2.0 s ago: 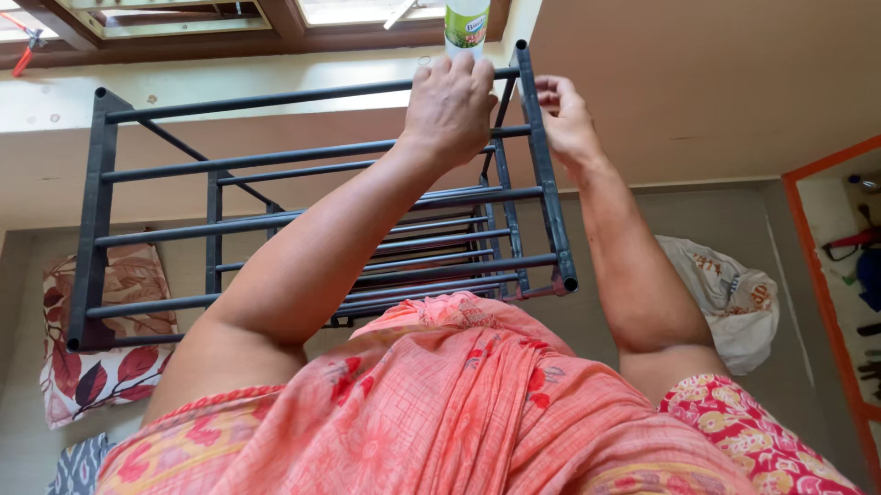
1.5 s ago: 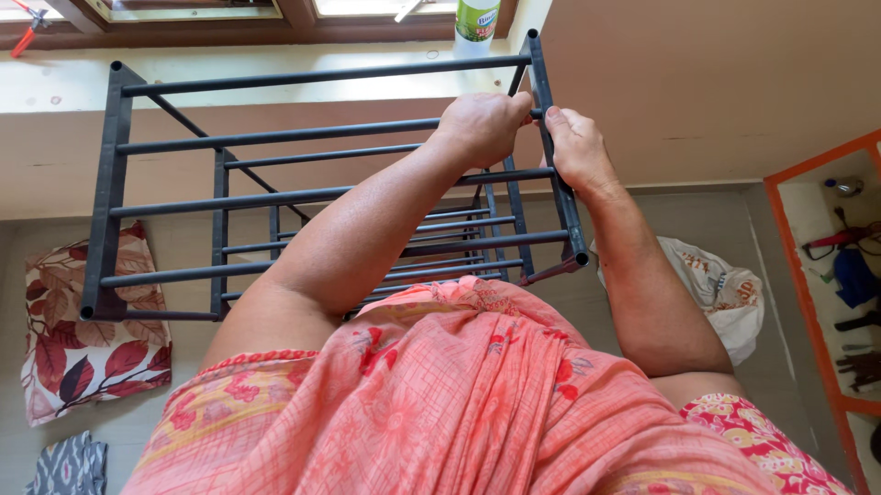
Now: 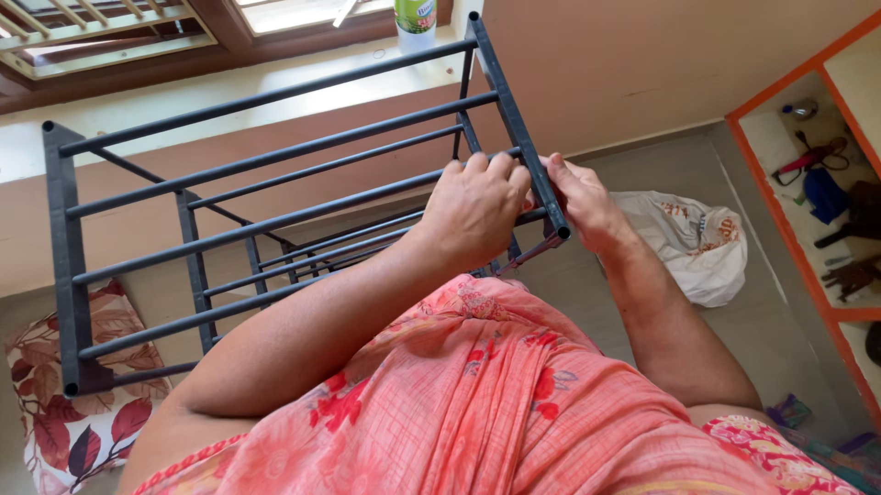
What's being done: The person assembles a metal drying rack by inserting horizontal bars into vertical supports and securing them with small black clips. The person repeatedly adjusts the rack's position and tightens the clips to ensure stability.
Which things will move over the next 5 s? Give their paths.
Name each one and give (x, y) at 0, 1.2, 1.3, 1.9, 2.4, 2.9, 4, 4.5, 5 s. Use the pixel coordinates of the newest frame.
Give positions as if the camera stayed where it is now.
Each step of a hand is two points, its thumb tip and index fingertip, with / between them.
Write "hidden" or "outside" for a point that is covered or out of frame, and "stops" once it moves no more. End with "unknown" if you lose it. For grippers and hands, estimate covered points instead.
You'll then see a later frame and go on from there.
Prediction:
black metal tiered rack: (306, 213) (312, 206) (315, 208) (325, 204) (300, 224) (270, 237) (325, 215) (331, 217) (355, 210)
left hand: (512, 207)/(511, 184) (567, 254)/(557, 225) (569, 255)/(555, 227) (550, 258)/(576, 206) (335, 282)/(332, 263) (72, 293)/(146, 283) (109, 282)/(137, 270) (454, 224)/(442, 202) (512, 203)/(506, 188)
right hand: (563, 151)/(526, 169) (507, 245)/(523, 244) (514, 239)/(527, 235) (550, 267)/(533, 230) (380, 270)/(373, 245) (169, 325)/(139, 304) (195, 304)/(191, 268) (579, 104)/(547, 116) (570, 127)/(535, 131)

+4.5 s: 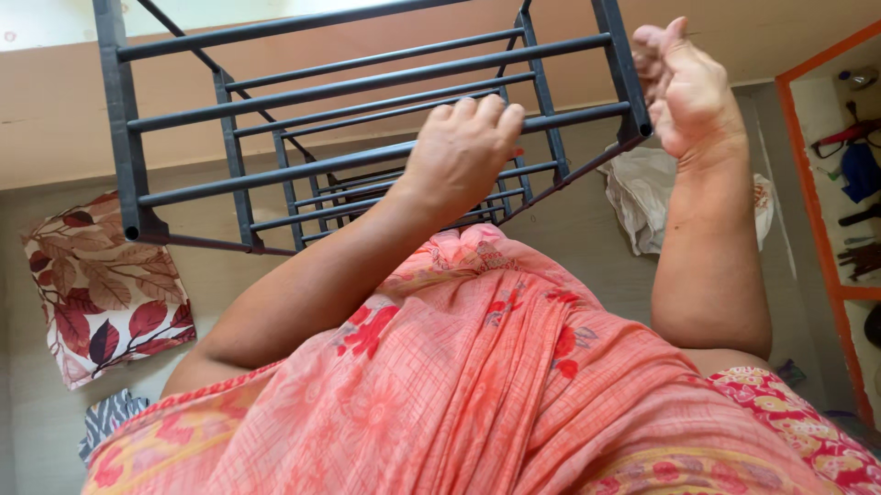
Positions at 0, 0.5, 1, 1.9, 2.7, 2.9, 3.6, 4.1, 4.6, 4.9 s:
black metal tiered rack: (379, 124) (400, 122) (409, 114) (340, 122) (340, 120) (345, 122) (368, 110) (392, 102) (403, 93) (406, 97)
left hand: (515, 146)/(504, 119) (576, 131)/(569, 115) (561, 146)/(548, 117) (76, 95)/(143, 138) (98, 93)/(154, 134) (70, 55)/(133, 94) (97, 35)/(159, 84) outside/(151, 45) outside/(175, 25) outside/(170, 14)
right hand: (676, 18)/(629, 33) (654, 49)/(610, 51) (659, 45)/(651, 29) (154, 176)/(147, 140) (150, 159)/(195, 156) (114, 117)/(136, 92) (136, 82)/(178, 98) (133, 26)/(154, 18) outside/(184, 6) outside

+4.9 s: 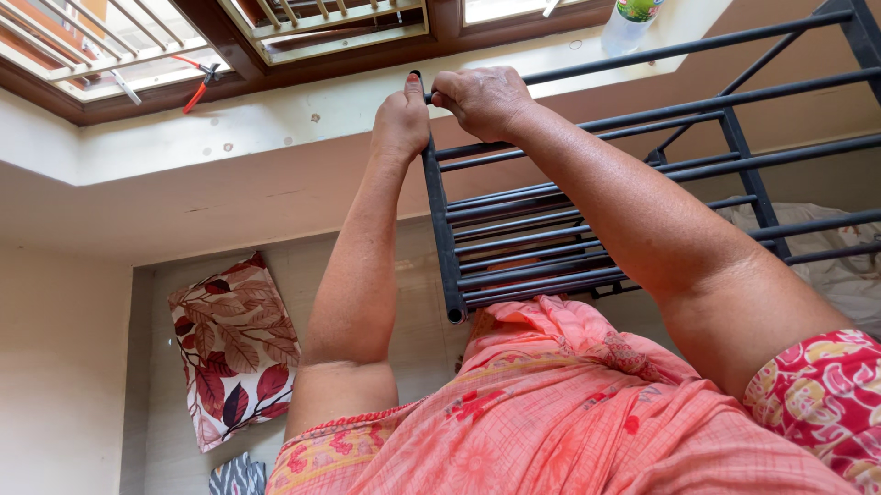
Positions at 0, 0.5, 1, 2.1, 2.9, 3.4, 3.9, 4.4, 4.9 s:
black metal tiered rack: (633, 172) (639, 173) (629, 168) (626, 176) (605, 184) (611, 182) (609, 184) (611, 198) (614, 187)
left hand: (411, 71)/(422, 109) (408, 74)/(422, 114) (384, 113)/(421, 138) (391, 149)/(400, 163) (388, 174)/(408, 198) (392, 170)/(410, 193) (385, 200)/(408, 231) (391, 209)/(417, 232) (378, 199)/(409, 220)
right hand: (435, 99)/(446, 99) (437, 93)/(442, 97) (427, 144)/(438, 134) (430, 202)/(423, 179) (413, 209)/(436, 205) (415, 200)/(435, 200) (449, 263)/(455, 245) (435, 274)/(457, 265) (473, 333)/(452, 320)

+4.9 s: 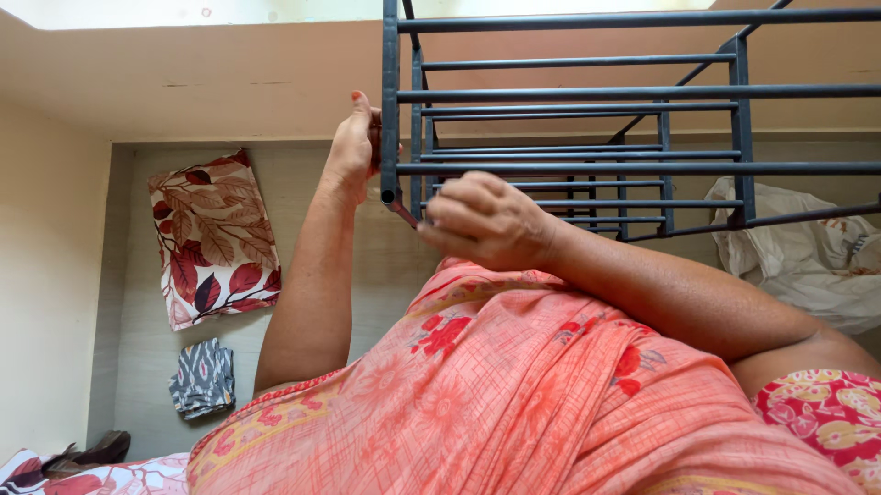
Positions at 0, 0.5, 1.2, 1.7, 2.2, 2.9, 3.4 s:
black metal tiered rack: (613, 117) (638, 119) (624, 159) (625, 155) (642, 139) (655, 118) (656, 128)
left hand: (362, 93)/(394, 124) (423, 39)/(420, 26) (491, 11)/(478, 28) (487, 29)/(468, 31) (481, 11)/(464, 0) (442, 3)/(455, 4) (445, 8)/(466, 17)
right hand: (442, 240)/(422, 221) (472, 118)/(466, 107) (483, 77)/(481, 89) (451, 115)/(469, 68) (497, 229)/(489, 188) outside outside

